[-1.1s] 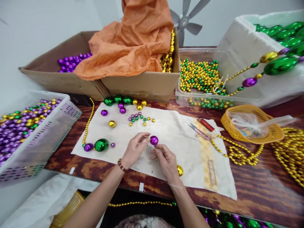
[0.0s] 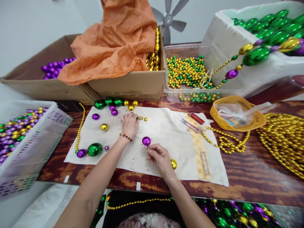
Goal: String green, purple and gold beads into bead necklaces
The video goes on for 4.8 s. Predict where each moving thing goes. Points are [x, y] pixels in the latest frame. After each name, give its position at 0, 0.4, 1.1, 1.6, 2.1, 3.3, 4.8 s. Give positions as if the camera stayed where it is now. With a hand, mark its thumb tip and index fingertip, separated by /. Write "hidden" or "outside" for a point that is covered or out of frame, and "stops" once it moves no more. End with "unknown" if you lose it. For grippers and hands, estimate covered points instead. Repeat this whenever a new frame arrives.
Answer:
long beading needle: [146, 135] [146, 136] [138, 138] [137, 139] [139, 140] [148, 126] [142, 139]
medium purple bead: [146, 141] [147, 142] [142, 145] [141, 147] [142, 146] [152, 150] hidden
small gold bead: hidden hidden [125, 124] [125, 126] [133, 133] [150, 148] hidden
large green bead: [108, 101] [108, 101] [108, 101] [108, 101] [108, 101] hidden [126, 129]
left hand: [138, 120]/[139, 119] [127, 116]/[128, 116] [125, 124]/[127, 122] [126, 126]/[127, 123] [131, 130]/[133, 125] [117, 105]/[116, 100] [131, 134]/[127, 122]
right hand: [148, 150]/[148, 150] [148, 150]/[148, 151] [146, 153]/[145, 154] [146, 155]/[145, 156] [146, 152]/[144, 153] [151, 140]/[149, 142] [148, 153]/[145, 153]

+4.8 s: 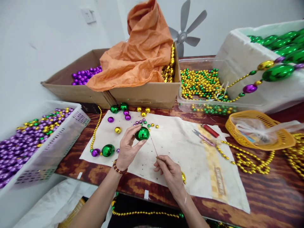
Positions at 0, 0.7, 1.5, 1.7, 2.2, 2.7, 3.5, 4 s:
long beading needle: [154, 146] [146, 149] [150, 152] [152, 153] [152, 155] [152, 148] [152, 138] [148, 141]
large green bead: [143, 134] [131, 127] [139, 135] [145, 139] [144, 140] [151, 143] [157, 148] [154, 151]
small light purple bead: [134, 126] [134, 126] [134, 126] [134, 126] [134, 126] [134, 126] [138, 128] [140, 131]
left hand: [145, 140]/[142, 128] [133, 130]/[129, 119] [141, 139]/[139, 126] [147, 145]/[143, 130] [145, 144]/[142, 130] [153, 147]/[149, 136] [134, 127]/[137, 124] [140, 130]/[142, 127]
right hand: [159, 160]/[155, 160] [154, 164]/[150, 165] [153, 162]/[150, 163] [154, 160]/[151, 162] [156, 164]/[152, 166] [156, 157]/[151, 155] [160, 157]/[160, 161] [159, 159]/[159, 164]

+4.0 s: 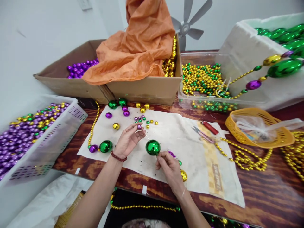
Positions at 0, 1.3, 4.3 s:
large green bead: [153, 148] [151, 143] [134, 151]
small light purple bead: [139, 127] [149, 134] [145, 151]
left hand: [139, 127]/[141, 124] [150, 128]/[153, 129] [134, 135]/[132, 132]
right hand: [158, 156]/[158, 161] [155, 152]/[157, 152] unknown

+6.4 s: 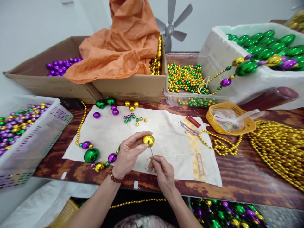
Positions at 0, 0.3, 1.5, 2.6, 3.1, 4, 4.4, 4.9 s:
long beading needle: [152, 151] [157, 134] [154, 138] [149, 136] [150, 131] [149, 134] [147, 134] [144, 136]
medium gold bead: [149, 141] [158, 143] [155, 145] [153, 145] [155, 143] [154, 147] [154, 148] [151, 149]
small green bead: hidden hidden hidden [141, 122] [153, 137] [152, 142] [151, 142] [148, 144]
medium purple bead: [115, 112] [115, 112] [115, 112] [115, 112] [115, 112] [121, 111] [138, 121] [139, 120]
left hand: [148, 145]/[148, 133] [150, 143]/[152, 134] [134, 122]/[135, 121] [141, 122]/[143, 120] [142, 125]/[142, 121] [123, 114]/[123, 108] [138, 122]/[137, 115] [137, 121]/[137, 114]
right hand: [154, 161]/[150, 160] [159, 152]/[156, 151] [158, 154]/[155, 156] [158, 154]/[154, 156] [158, 150]/[156, 152] [156, 154]/[154, 156] [157, 156]/[154, 158] [155, 156]/[152, 158]

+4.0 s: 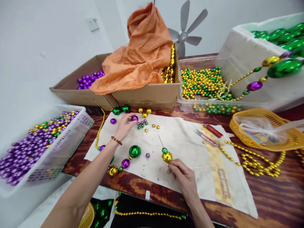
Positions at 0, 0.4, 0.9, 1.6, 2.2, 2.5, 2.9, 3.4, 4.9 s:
long beading needle: [161, 142] [159, 142] [157, 144] [160, 145] [161, 135] [166, 132] [163, 132] [160, 131] hidden
medium gold bead: [167, 156] [167, 158] [164, 159] [163, 156] [168, 157] [175, 155] [174, 154] [172, 154] [175, 163]
small green bead: [164, 151] [164, 151] [162, 152] [161, 149] [166, 152] [172, 148] [171, 148] [169, 147] hidden
medium purple bead: [134, 118] [151, 129] [152, 129] [158, 138] [164, 143] [169, 140] [166, 139] [164, 139] [187, 154]
left hand: [137, 121]/[136, 115] [151, 130]/[150, 123] [150, 129]/[150, 122] [156, 139]/[156, 131] [160, 144]/[162, 136] [147, 124]/[150, 123] [153, 126]/[155, 127] [160, 125]/[162, 125] [199, 147]/[196, 138]
right hand: [170, 165]/[167, 166] [170, 167]/[167, 168] [169, 167]/[165, 169] [166, 163]/[163, 166] [168, 162]/[167, 165] [175, 160]/[173, 163] [175, 160]/[173, 163] [174, 162]/[172, 166] [198, 145]/[195, 144]

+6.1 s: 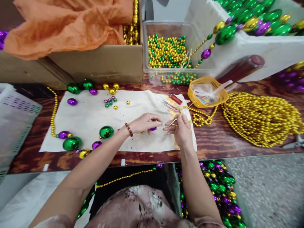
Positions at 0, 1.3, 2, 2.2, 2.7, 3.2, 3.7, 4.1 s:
long beading needle: [172, 122] [177, 134] [177, 134] [177, 134] [167, 132] [173, 134] [147, 128] [147, 129]
medium purple bead: [152, 129] hidden [146, 130] [145, 130] [144, 131] stops
large green bead: hidden hidden [220, 166] [198, 153] [144, 125] [141, 119] [128, 105] [129, 105]
left hand: [163, 124]/[162, 128] [154, 133]/[152, 129] [156, 129]/[155, 125] [163, 142]/[169, 133] [144, 127]/[144, 117] [141, 120]/[140, 111] [123, 100]/[127, 100] [123, 101]/[127, 99]
right hand: [179, 114]/[176, 119] [220, 166]/[222, 168] [229, 162]/[212, 165] [201, 150]/[193, 154] [175, 141]/[174, 142] [180, 141]/[177, 142] [156, 140]/[154, 143] [154, 140]/[152, 143]

